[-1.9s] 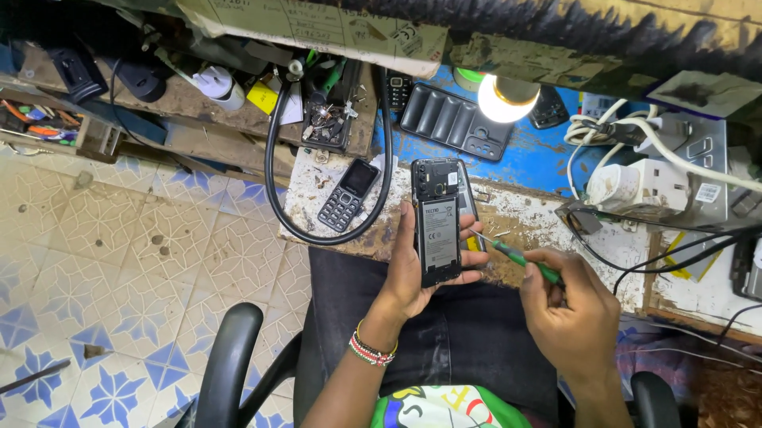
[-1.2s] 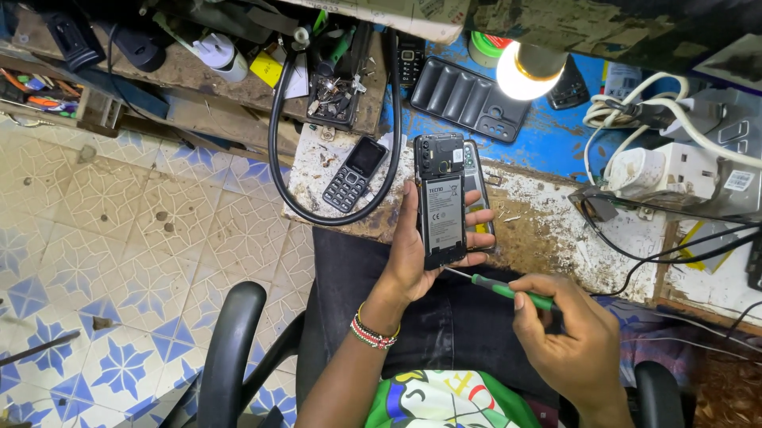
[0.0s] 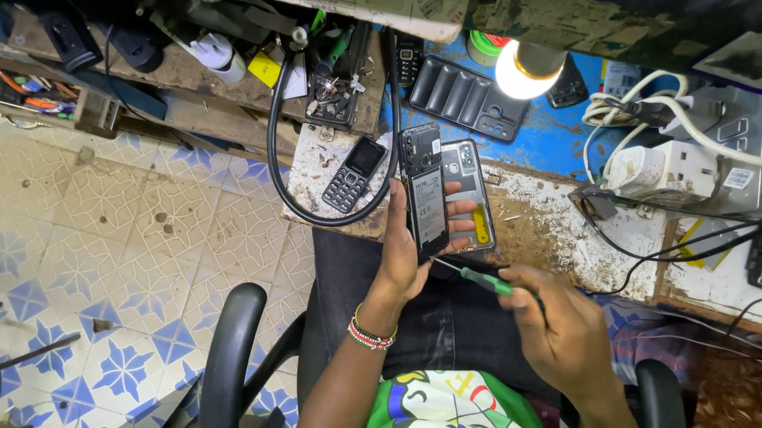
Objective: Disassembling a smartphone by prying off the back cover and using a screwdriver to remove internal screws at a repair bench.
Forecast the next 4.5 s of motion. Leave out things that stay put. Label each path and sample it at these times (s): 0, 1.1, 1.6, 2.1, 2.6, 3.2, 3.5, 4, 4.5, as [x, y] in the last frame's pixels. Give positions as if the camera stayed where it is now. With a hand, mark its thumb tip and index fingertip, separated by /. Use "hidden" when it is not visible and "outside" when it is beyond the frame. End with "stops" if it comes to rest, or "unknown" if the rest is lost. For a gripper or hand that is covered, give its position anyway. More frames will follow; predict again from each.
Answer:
opened Tecno smartphone: [425, 194] [427, 193] [452, 204] [447, 200] [445, 200] stops
green-handled screwdriver: [488, 282] [498, 282] [528, 241] [495, 285] [491, 287] [488, 292] [491, 292] [491, 295] [500, 290]
small black plastic board cover: [433, 248] [435, 248] [449, 260] [448, 256] [445, 256] stops
left hand: [391, 184]/[460, 188] [396, 182]/[464, 186] [422, 189]/[485, 200] [415, 187]/[481, 197] [415, 188]/[479, 196] [411, 190]/[470, 197] [415, 191]/[469, 199] [422, 190]/[476, 203] [411, 187]/[477, 199]
right hand: [518, 295]/[507, 274] [515, 296]/[514, 283] [542, 253]/[542, 244] [515, 296]/[509, 286] [513, 298]/[508, 285] [505, 315]/[511, 291] [514, 313]/[518, 301] [526, 313]/[518, 292] [523, 305]/[520, 293]

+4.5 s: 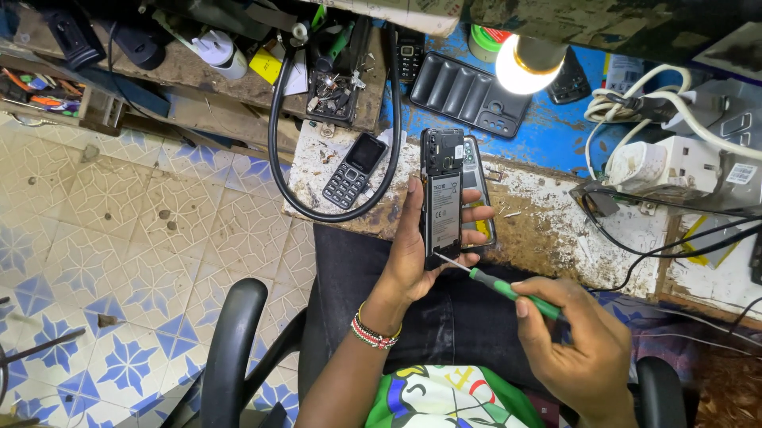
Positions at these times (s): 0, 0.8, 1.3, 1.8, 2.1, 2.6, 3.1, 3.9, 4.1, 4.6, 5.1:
green-handled screwdriver: [500, 285] [491, 296] [492, 294] [487, 298] [488, 298] [489, 297] [489, 294] [537, 241] [540, 247] [516, 283] [506, 282]
left hand: [412, 182]/[479, 195] [415, 184]/[485, 197] [417, 185]/[485, 196] [416, 184]/[483, 198] [416, 184]/[483, 196] [416, 184]/[482, 196] [414, 184]/[482, 195] [417, 185]/[493, 201] [414, 183]/[486, 201] [402, 181]/[482, 192] [405, 186]/[478, 196]
right hand: [523, 300]/[520, 288] [511, 306]/[506, 295] [514, 306]/[510, 294] [501, 322]/[501, 297] [509, 319]/[511, 296] [509, 319]/[510, 302] [512, 316]/[516, 296] [554, 250]/[551, 243] [562, 259]/[558, 250] [540, 291]/[533, 283] [511, 289]/[527, 291]

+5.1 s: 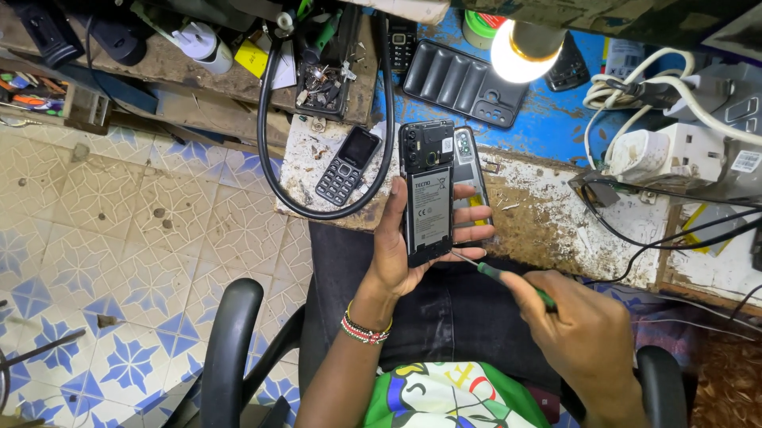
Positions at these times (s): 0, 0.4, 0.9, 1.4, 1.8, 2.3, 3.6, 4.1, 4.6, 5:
opened Tecno smartphone: [427, 193] [419, 190] [412, 189] [410, 187] [410, 187] [432, 196] [425, 195] [420, 192] stops
green-handled screwdriver: [502, 277] [499, 276] [496, 272] [499, 269] [511, 260] [528, 255] [507, 269] stops
left hand: [397, 183]/[473, 190] [385, 182]/[465, 188] [381, 181]/[458, 185] [378, 180]/[454, 183] [378, 179]/[454, 182] [403, 180]/[477, 190] [393, 184]/[471, 191] [387, 182]/[465, 187] stops
right hand: [508, 284]/[524, 286] [516, 293]/[517, 279] [520, 287]/[516, 270] [511, 291]/[517, 267] [531, 278]/[530, 262] [547, 267]/[543, 254] [533, 279]/[530, 259] [532, 279]/[532, 260] [525, 287]/[528, 265] [532, 277]/[526, 261]

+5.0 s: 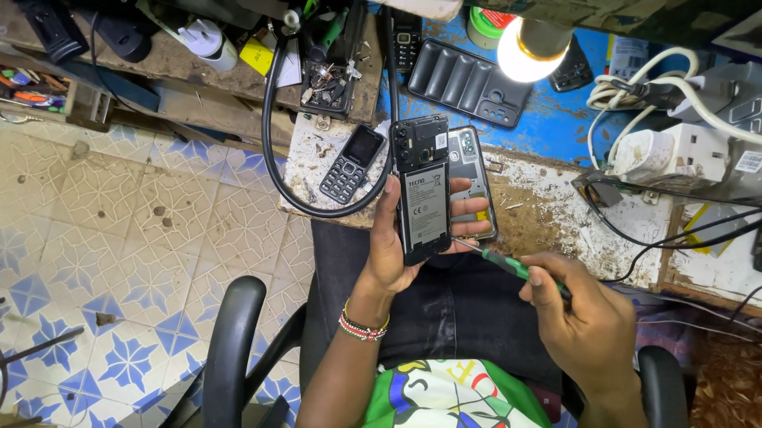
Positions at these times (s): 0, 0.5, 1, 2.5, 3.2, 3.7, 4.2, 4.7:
opened Tecno smartphone: [423, 189] [422, 190] [423, 189] [431, 180] [407, 164] [413, 173] [435, 184] [444, 192]
green-handled screwdriver: [510, 264] [511, 263] [511, 263] [466, 217] [473, 208] [547, 198] stops
small black plastic board cover: [427, 251] [427, 250] [429, 249] [443, 241] [431, 222] [429, 234] [439, 252] [436, 257]
left hand: [392, 180]/[469, 184] [390, 181]/[468, 184] [391, 181]/[468, 184] [404, 179]/[468, 163] [380, 161]/[442, 146] [374, 163]/[460, 158] [394, 172]/[481, 178] [411, 179]/[475, 176]
right hand: [536, 275]/[530, 260] [535, 281]/[532, 270] [533, 280]/[531, 271] [468, 229]/[470, 223] [479, 222]/[476, 208] [549, 212]/[559, 197] [454, 270]/[459, 243] [451, 264]/[459, 249]

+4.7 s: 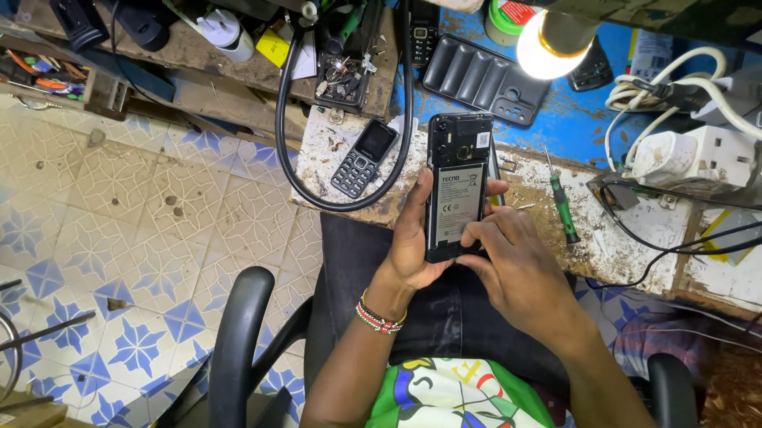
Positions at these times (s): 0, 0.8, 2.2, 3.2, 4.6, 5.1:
opened Tecno smartphone: [457, 187] [452, 185] [434, 197] [437, 194] [439, 192] [449, 196]
small black plastic board cover: [446, 252] [445, 252] [441, 255] [439, 257] [435, 264] [439, 264]
left hand: [424, 173]/[489, 171] [419, 167]/[494, 174] [403, 175]/[469, 190] [398, 172]/[473, 192] [398, 174]/[476, 177] [415, 181]/[489, 193]
right hand: [460, 260]/[469, 245] [453, 259]/[461, 238] [457, 246]/[453, 239] [454, 257]/[447, 250] [454, 271]/[471, 248] [452, 266]/[465, 251]

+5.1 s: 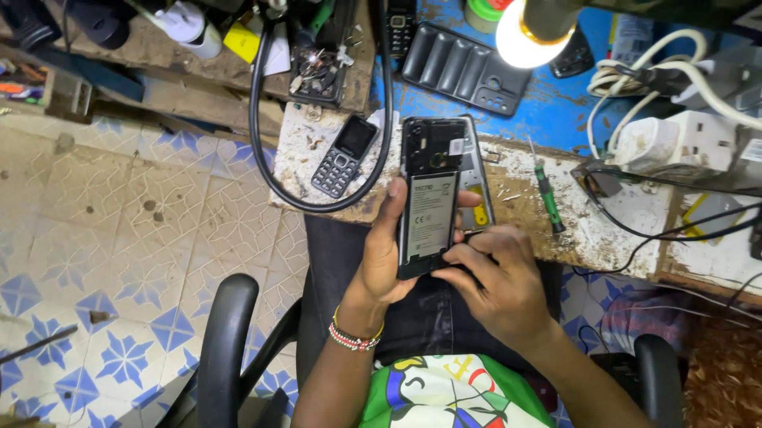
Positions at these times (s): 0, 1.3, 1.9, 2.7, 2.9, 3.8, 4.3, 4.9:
opened Tecno smartphone: [430, 195] [378, 176] [410, 190] [409, 198] [412, 201] [420, 198] [439, 203] [439, 206]
small black plastic board cover: [423, 266] [458, 185] [463, 201] stops
left hand: [394, 182]/[470, 190] [340, 166]/[418, 158] [372, 176]/[449, 168] [372, 182]/[445, 180] [377, 184]/[447, 184] [389, 186]/[454, 183] [421, 195]/[466, 204] [426, 202]/[458, 207]
right hand: [437, 267]/[449, 250] [483, 200]/[482, 192] [445, 234]/[439, 237] [446, 243]/[439, 244] [448, 244]/[440, 246] [450, 260]/[443, 251] [449, 273]/[445, 270] [450, 280]/[444, 273]

